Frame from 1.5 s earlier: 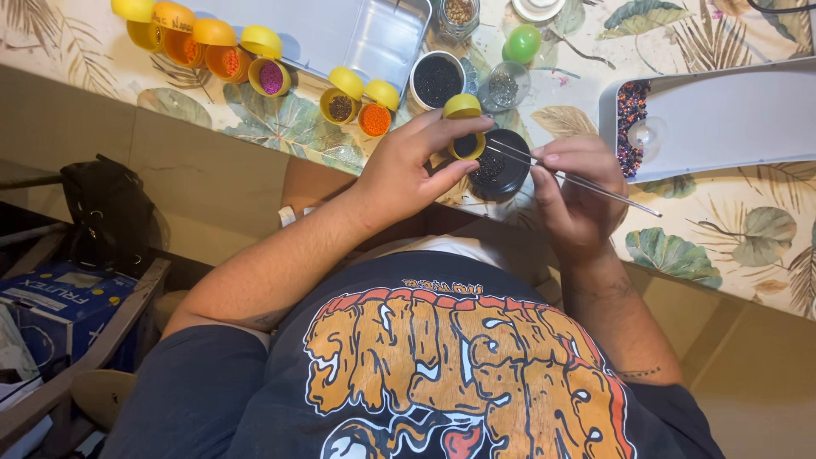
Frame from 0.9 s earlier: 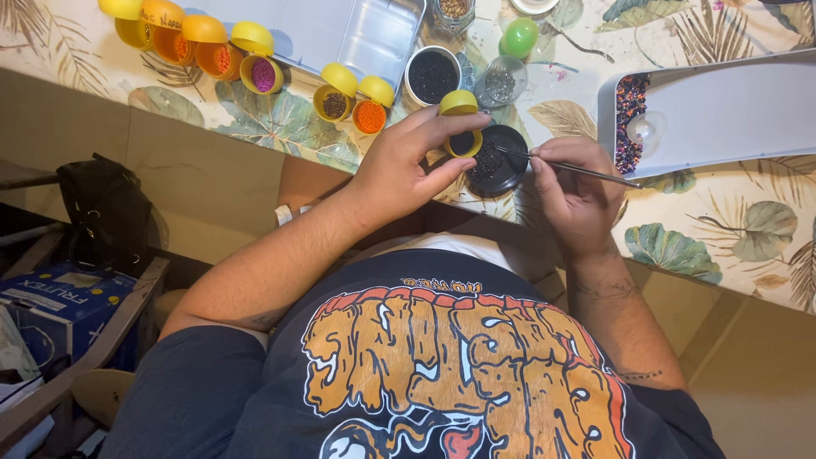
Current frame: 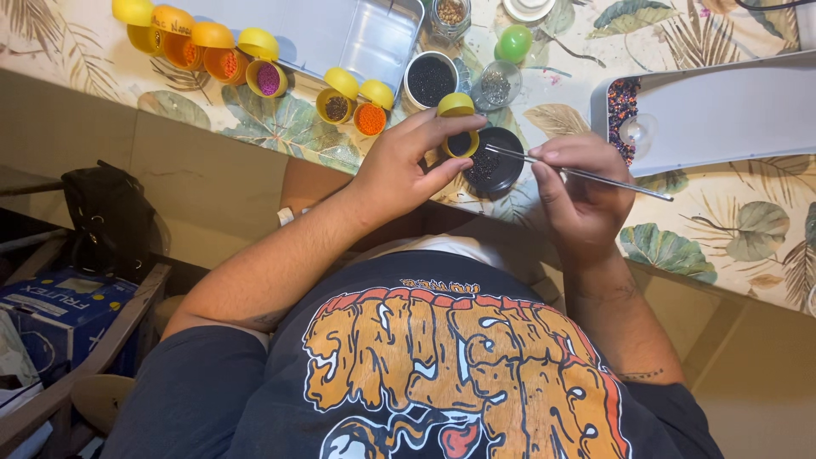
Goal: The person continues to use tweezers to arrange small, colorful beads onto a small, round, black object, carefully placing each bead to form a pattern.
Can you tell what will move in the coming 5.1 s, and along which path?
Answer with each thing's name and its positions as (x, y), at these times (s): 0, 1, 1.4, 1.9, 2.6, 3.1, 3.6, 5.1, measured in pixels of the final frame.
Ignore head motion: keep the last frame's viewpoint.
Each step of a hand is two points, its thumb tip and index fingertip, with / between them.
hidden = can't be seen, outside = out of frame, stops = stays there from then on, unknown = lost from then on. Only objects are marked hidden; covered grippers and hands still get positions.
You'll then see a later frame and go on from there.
metal tweezers: (576, 172) (570, 151) (425, 114) (305, 90) (310, 29) (334, 31) (331, 36) (628, 146)
yellow capsule of dark blue beads: (459, 140) (452, 155) (397, 172) (324, 158) (301, 100) (311, 97) (305, 97) (324, 100)
yellow capsule of brown beads: (335, 106) (335, 106) (335, 106) (335, 106) (335, 106) (335, 106) (337, 114) (455, 156)
left hand: (472, 158)/(485, 118) (467, 177)/(481, 131) (416, 193)/(414, 160) (336, 178)/(328, 144) (313, 125)/(279, 100) (310, 112)/(297, 105) (312, 119)/(295, 106) (460, 172)/(483, 140)
right hand: (533, 160)/(547, 161) (542, 161)/(533, 148) (392, 143)/(383, 110) (300, 119)/(282, 110) (314, 58)/(291, 30) (335, 98)/(320, 46) (345, 82)/(317, 48) (619, 160)/(626, 121)

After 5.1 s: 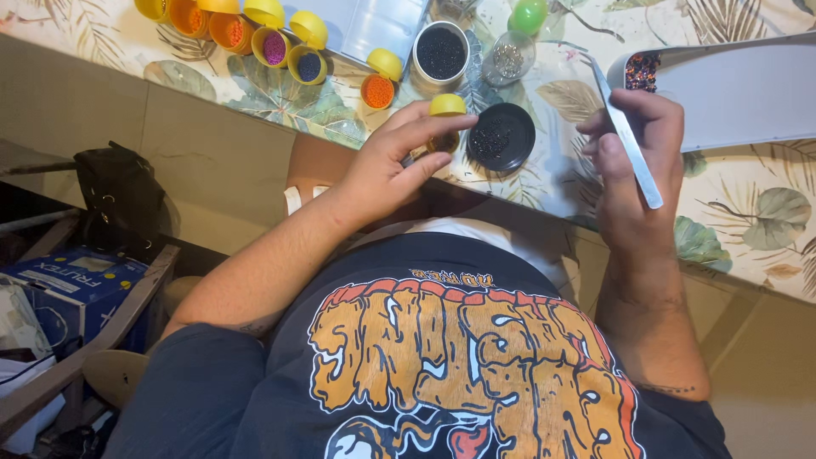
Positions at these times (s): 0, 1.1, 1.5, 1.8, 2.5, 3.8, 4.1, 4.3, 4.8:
metal tweezers: (621, 124) (589, 150) (572, 153) (572, 152) (557, 146) (564, 150) (557, 150) (573, 147) (551, 154)
left hand: (449, 153)/(471, 120) (450, 134)/(468, 100) (460, 149)/(471, 105) (459, 148)/(470, 105) (467, 152)/(473, 106) stops
right hand: (610, 139)/(620, 98) (557, 145)/(571, 141) (544, 147)/(554, 142) (545, 145)/(553, 140) (519, 143)/(537, 134) (532, 146)/(544, 142) (530, 146)/(542, 141) (540, 143)/(551, 142) (511, 148)/(527, 142)

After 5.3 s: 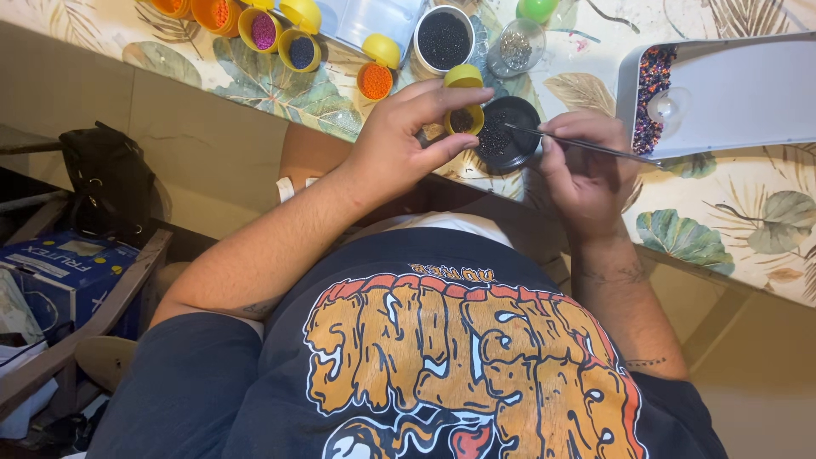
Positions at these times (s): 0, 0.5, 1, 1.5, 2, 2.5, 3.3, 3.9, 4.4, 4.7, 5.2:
metal tweezers: (583, 144) (575, 143) (571, 140) (580, 142) (578, 134) (564, 135) (569, 134) (579, 134) (580, 145) (594, 170) (560, 130)
right hand: (548, 136)/(561, 133) (541, 134)/(549, 132) (540, 131)/(552, 128) (536, 137)/(557, 130) (542, 128)/(553, 125) (535, 130)/(545, 126) (536, 129)/(549, 125) (542, 128)/(555, 125) (538, 138)/(561, 132) (572, 143)/(569, 128) (486, 175)/(534, 133)

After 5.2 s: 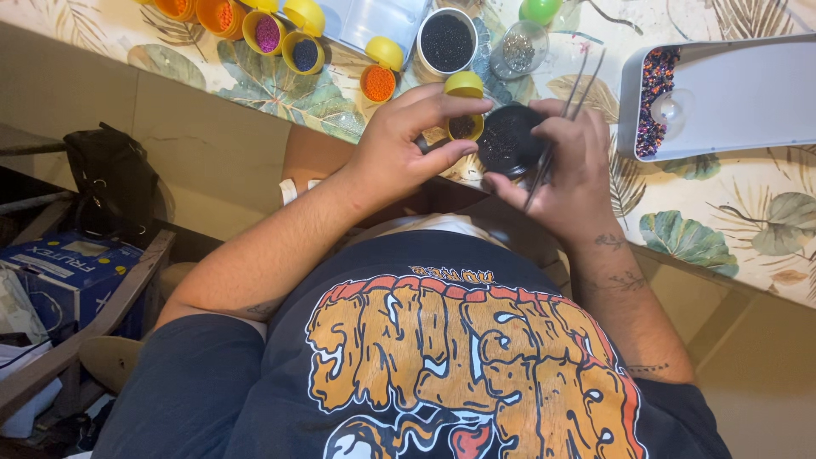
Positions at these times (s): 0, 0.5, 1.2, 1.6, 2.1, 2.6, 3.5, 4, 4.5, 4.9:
metal tweezers: (562, 130) (566, 127) (615, 134) (629, 116) (608, 113) (600, 137) (567, 135) (564, 132) (576, 141) (591, 136)
left hand: (477, 143)/(487, 106) (477, 143)/(487, 106) (477, 138)/(487, 101) (478, 139)/(490, 100) (478, 139)/(490, 97) (480, 137)/(492, 96) stops
right hand: (489, 175)/(537, 134) (488, 174)/(541, 120) (594, 140)/(596, 122) (592, 121)/(596, 107) (578, 119)/(586, 112) (557, 129)/(561, 113) (523, 126)/(533, 124) (522, 123)/(531, 123) (519, 128)/(533, 125) (539, 126)/(548, 127)

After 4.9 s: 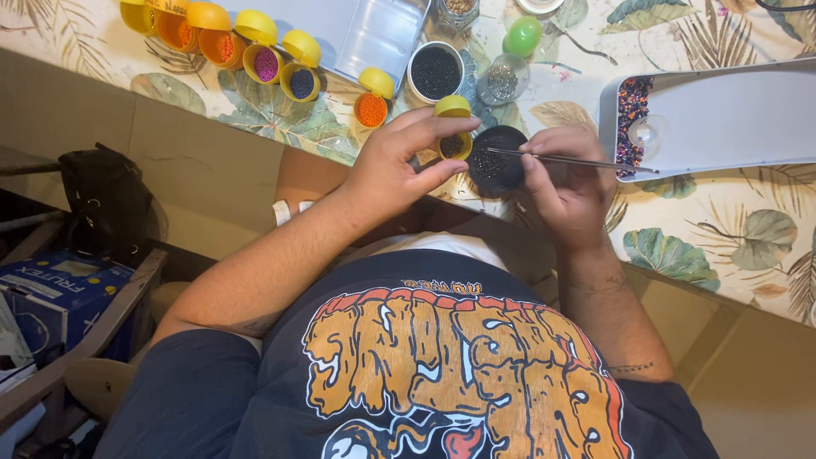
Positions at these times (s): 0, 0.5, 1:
metal tweezers: (571, 161) (549, 164) (575, 172)
right hand: (524, 150)/(532, 152) (507, 155)/(515, 158) (526, 157)/(535, 158)

